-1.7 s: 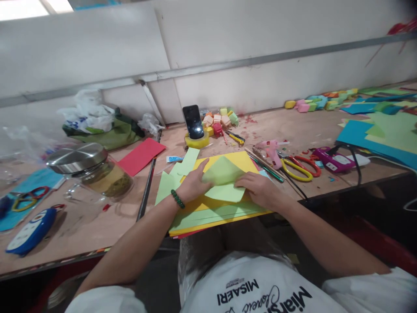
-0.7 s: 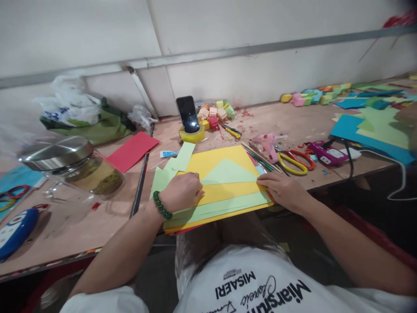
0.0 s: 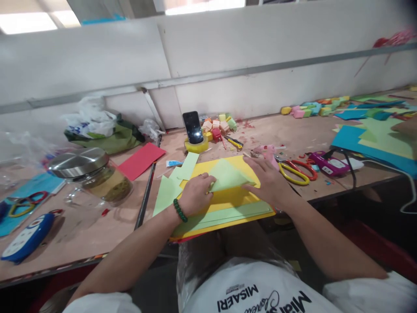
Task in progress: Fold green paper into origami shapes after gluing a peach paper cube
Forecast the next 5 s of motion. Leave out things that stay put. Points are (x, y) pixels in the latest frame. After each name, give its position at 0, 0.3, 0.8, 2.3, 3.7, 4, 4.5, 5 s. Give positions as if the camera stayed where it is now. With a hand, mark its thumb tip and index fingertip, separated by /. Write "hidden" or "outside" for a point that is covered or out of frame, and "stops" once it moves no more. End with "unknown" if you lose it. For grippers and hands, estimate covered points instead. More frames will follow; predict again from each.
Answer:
light green square origami paper: (227, 176) (227, 176) (235, 191) (232, 183) (238, 182) (237, 181) (236, 182) (231, 189)
left hand: (209, 192)/(214, 185) (210, 195)/(219, 187) (216, 201)/(221, 200) (221, 179)/(205, 186) (218, 180)/(213, 180) (218, 179)/(213, 181) (216, 177)/(212, 183) (208, 184)/(206, 189)
right hand: (243, 181)/(240, 159) (243, 181)/(240, 182) (252, 199)/(245, 198) (244, 178)/(247, 169) (254, 171)/(258, 162) (254, 171)/(259, 162) (253, 170)/(258, 162) (247, 179)/(248, 169)

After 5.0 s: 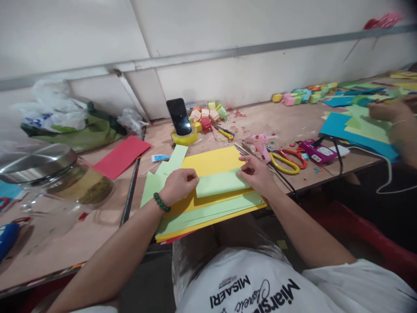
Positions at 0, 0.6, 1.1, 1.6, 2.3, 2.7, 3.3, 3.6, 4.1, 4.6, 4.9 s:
left hand: (197, 180)/(195, 185) (195, 183)/(206, 188) (202, 188)/(215, 192) (200, 193)/(211, 201) (199, 194)/(210, 202) (199, 195)/(209, 203) (207, 213)/(212, 205) (193, 219)/(201, 207) (197, 215)/(205, 202) (196, 216)/(205, 202) (217, 212)/(215, 196)
right hand: (237, 172)/(238, 161) (236, 176)/(230, 172) (230, 189)/(218, 194) (224, 198)/(215, 202) (237, 198)/(239, 204) (261, 188)/(258, 197) (238, 199)/(228, 203) (235, 199)/(228, 204) (228, 201)/(224, 205) (264, 195)/(250, 199) (251, 195)/(239, 199)

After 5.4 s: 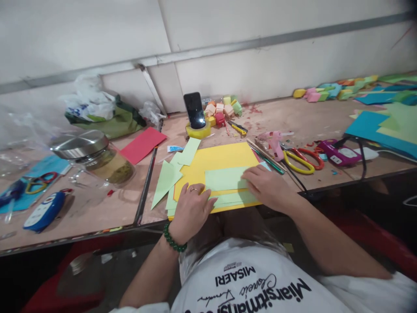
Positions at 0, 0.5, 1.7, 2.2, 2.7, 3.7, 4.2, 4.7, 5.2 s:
light green square origami paper: (228, 178) (227, 187) (230, 177) (235, 188) (230, 183) (231, 177) (232, 174) stops
left hand: (213, 198)/(211, 197) (214, 200)/(203, 177) (193, 195)/(194, 177) (204, 193)/(227, 179) (216, 186)/(216, 189) (217, 177)/(213, 162) (218, 170)/(205, 176) (217, 168)/(209, 172) (215, 166)/(209, 172)
right hand: (247, 182)/(241, 181) (234, 176)/(235, 180) (250, 190)/(246, 197) (261, 198)/(252, 199) (248, 192)/(251, 195) (241, 173)/(250, 174) (247, 167)/(249, 167) (251, 163)/(252, 165) (253, 161)/(255, 169)

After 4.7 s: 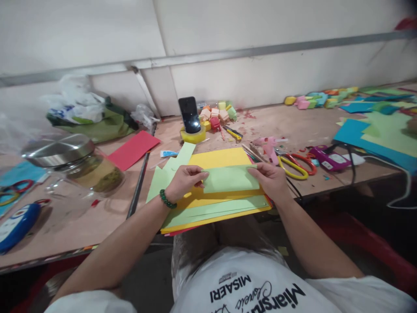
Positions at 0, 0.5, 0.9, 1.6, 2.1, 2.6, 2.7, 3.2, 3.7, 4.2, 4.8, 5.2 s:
light green square origami paper: (231, 179) (230, 178) (230, 180) (229, 182) (226, 189) (228, 188) (225, 188) (221, 189) (225, 190) stops
left hand: (213, 174)/(205, 179) (212, 173)/(205, 179) (211, 173)/(204, 178) (208, 175)/(204, 182) (203, 182)/(208, 174) (216, 191)/(221, 191) (215, 195)/(223, 193) (211, 201)/(223, 201) (212, 202)/(223, 200) (211, 203)/(222, 200) (223, 221)/(224, 203) (210, 224)/(213, 206)
right hand: (247, 170)/(248, 171) (250, 167)/(252, 175) (250, 167)/(250, 173) (248, 170)/(249, 177) (239, 179)/(246, 183) (242, 175)/(233, 179) (240, 183)/(226, 190) (232, 198)/(222, 204) (240, 201)/(237, 206) (241, 198)/(230, 201) (258, 201)/(250, 208) (257, 200)/(252, 208)

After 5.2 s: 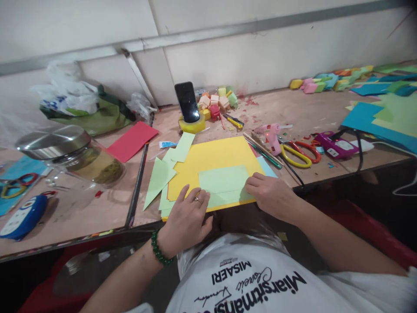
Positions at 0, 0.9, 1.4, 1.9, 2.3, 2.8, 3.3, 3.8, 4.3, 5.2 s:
light green square origami paper: (223, 180) (224, 180) (225, 180) (224, 179) (224, 178) (223, 185) (223, 181) (222, 172) (221, 171) (220, 176)
left hand: (209, 213)/(212, 196) (204, 212)/(209, 198) (202, 212)/(206, 198) (206, 193)/(200, 175) (206, 192)/(197, 166) (210, 204)/(222, 196) (196, 192)/(205, 190) (197, 181)/(194, 188) (231, 202)/(224, 181) (196, 196)/(190, 192)
right hand: (257, 188)/(252, 196) (254, 190)/(250, 196) (271, 185)/(258, 191) (230, 175)/(226, 165) (229, 168)/(229, 171) (242, 188)/(236, 196) (249, 191)/(238, 194) (246, 174)/(243, 164) (238, 178)/(230, 175) (264, 179)/(254, 183)

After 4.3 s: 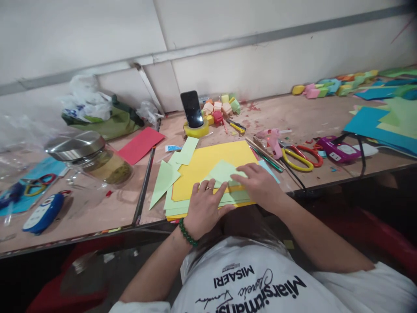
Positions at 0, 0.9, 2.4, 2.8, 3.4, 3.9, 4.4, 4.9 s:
light green square origami paper: (223, 174) (222, 178) (222, 186) (224, 179) (227, 173) (226, 176) (225, 180) (220, 185)
left hand: (233, 204)/(226, 184) (199, 197)/(194, 193) (206, 207)/(216, 203) (206, 180)/(203, 186) (227, 176)/(216, 164) (223, 170)/(212, 174) (225, 171)/(224, 173) (224, 170)/(218, 176)
right hand: (239, 180)/(232, 178) (265, 182)/(256, 186) (251, 193)/(238, 197) (244, 182)/(250, 188) (246, 178)/(251, 185) (247, 177)/(246, 175) (231, 177)/(230, 174) (225, 178)/(226, 178)

